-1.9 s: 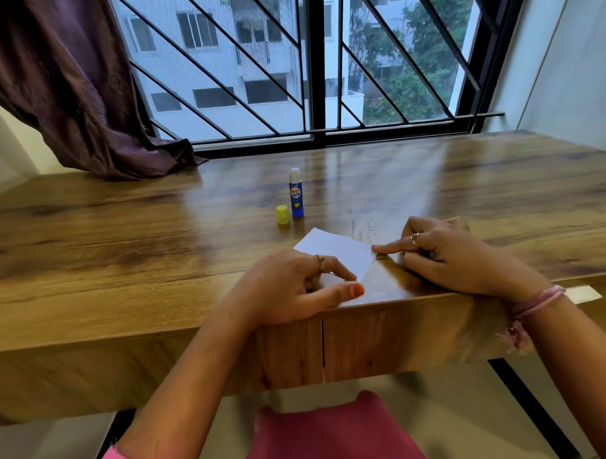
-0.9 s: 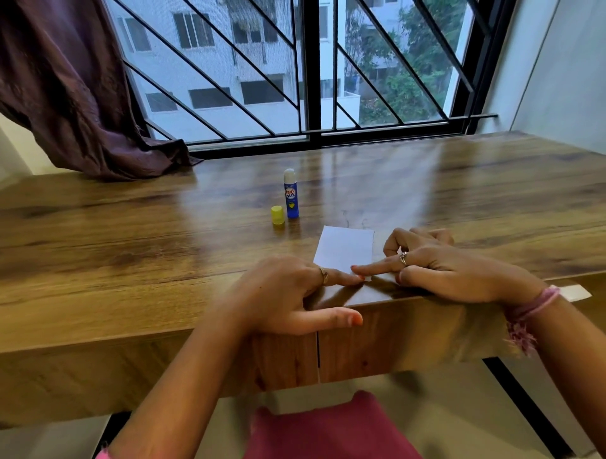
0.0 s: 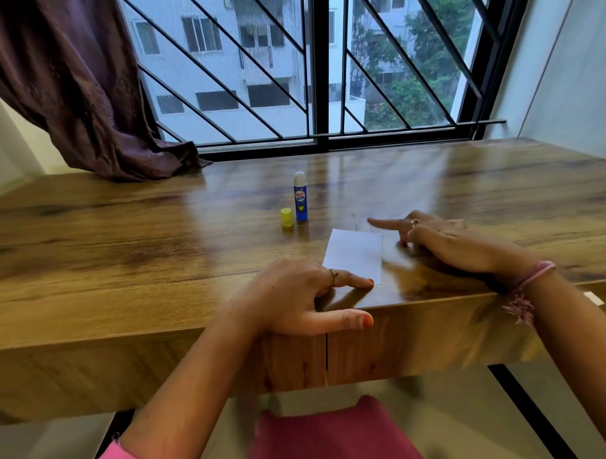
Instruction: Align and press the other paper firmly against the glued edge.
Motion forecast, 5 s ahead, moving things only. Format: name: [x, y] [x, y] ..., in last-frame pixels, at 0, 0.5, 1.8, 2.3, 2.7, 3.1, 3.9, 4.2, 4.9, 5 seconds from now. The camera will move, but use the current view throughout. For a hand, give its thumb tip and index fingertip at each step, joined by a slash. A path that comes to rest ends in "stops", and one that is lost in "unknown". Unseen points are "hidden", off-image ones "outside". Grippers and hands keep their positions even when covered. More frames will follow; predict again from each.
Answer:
white square paper: [354, 256] [354, 256] [357, 254] [353, 258] [358, 260] [361, 256] [381, 216] stops
left hand: [371, 309]/[376, 273] [370, 310]/[376, 273] [362, 289]/[347, 269] [363, 295]/[350, 268] [358, 289]/[347, 267] [354, 287]/[332, 276] [297, 244]/[285, 247] [298, 245]/[287, 246] [297, 205]/[270, 190] [307, 200]/[281, 183]
right hand: [403, 228]/[365, 221] [370, 245]/[339, 247] [356, 250]/[332, 270] unknown

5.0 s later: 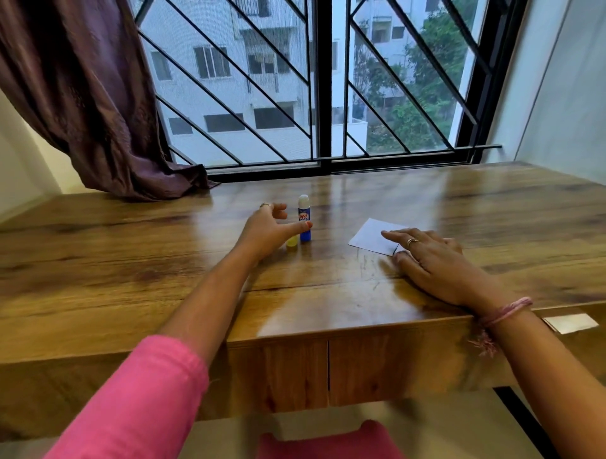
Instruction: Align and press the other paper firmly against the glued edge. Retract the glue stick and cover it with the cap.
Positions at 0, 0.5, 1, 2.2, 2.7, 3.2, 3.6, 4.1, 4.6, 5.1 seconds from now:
blue glue stick: [305, 219] [305, 215] [323, 219] [335, 224] [336, 225] [336, 227] [338, 230] stops
left hand: [310, 222]/[286, 205] [313, 217]/[304, 209] [330, 219]/[324, 210] [332, 222]/[344, 209] [334, 223]/[345, 208] [335, 224]/[346, 210] [335, 229]/[347, 213] [335, 233]/[347, 218] stops
right hand: [395, 251]/[381, 228] [392, 251]/[377, 228] [345, 254]/[339, 236] [323, 252]/[332, 248] [321, 254]/[337, 248] [321, 253]/[338, 248] [322, 255]/[344, 251] [320, 257]/[340, 251] stops

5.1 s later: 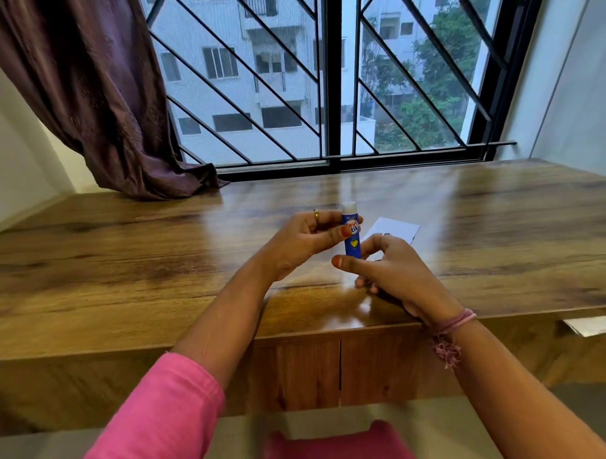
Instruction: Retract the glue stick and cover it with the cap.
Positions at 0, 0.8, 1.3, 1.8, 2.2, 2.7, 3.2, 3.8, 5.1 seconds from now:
blue glue stick: [351, 232] [350, 232] [351, 231] [347, 236] [346, 237] [341, 242] [341, 243] [339, 250] [324, 225]
yellow glue stick cap: hidden hidden hidden [301, 236] [297, 215] [331, 212] [336, 212] [340, 218] [321, 199]
left hand: [349, 229]/[360, 217] [348, 230]/[361, 217] [350, 229]/[360, 215] [289, 212]/[283, 203] [303, 215]/[296, 211] [331, 213]/[329, 208] [337, 224]/[336, 208] [340, 230]/[340, 214] [329, 239]/[324, 225]
right hand: [332, 259]/[350, 253] [335, 258]/[348, 252] [339, 249]/[346, 243] [335, 256]/[346, 251] [334, 257]/[345, 254] [332, 262]/[340, 258] [327, 270]/[340, 237] [336, 280]/[334, 202] [358, 245]/[375, 211]

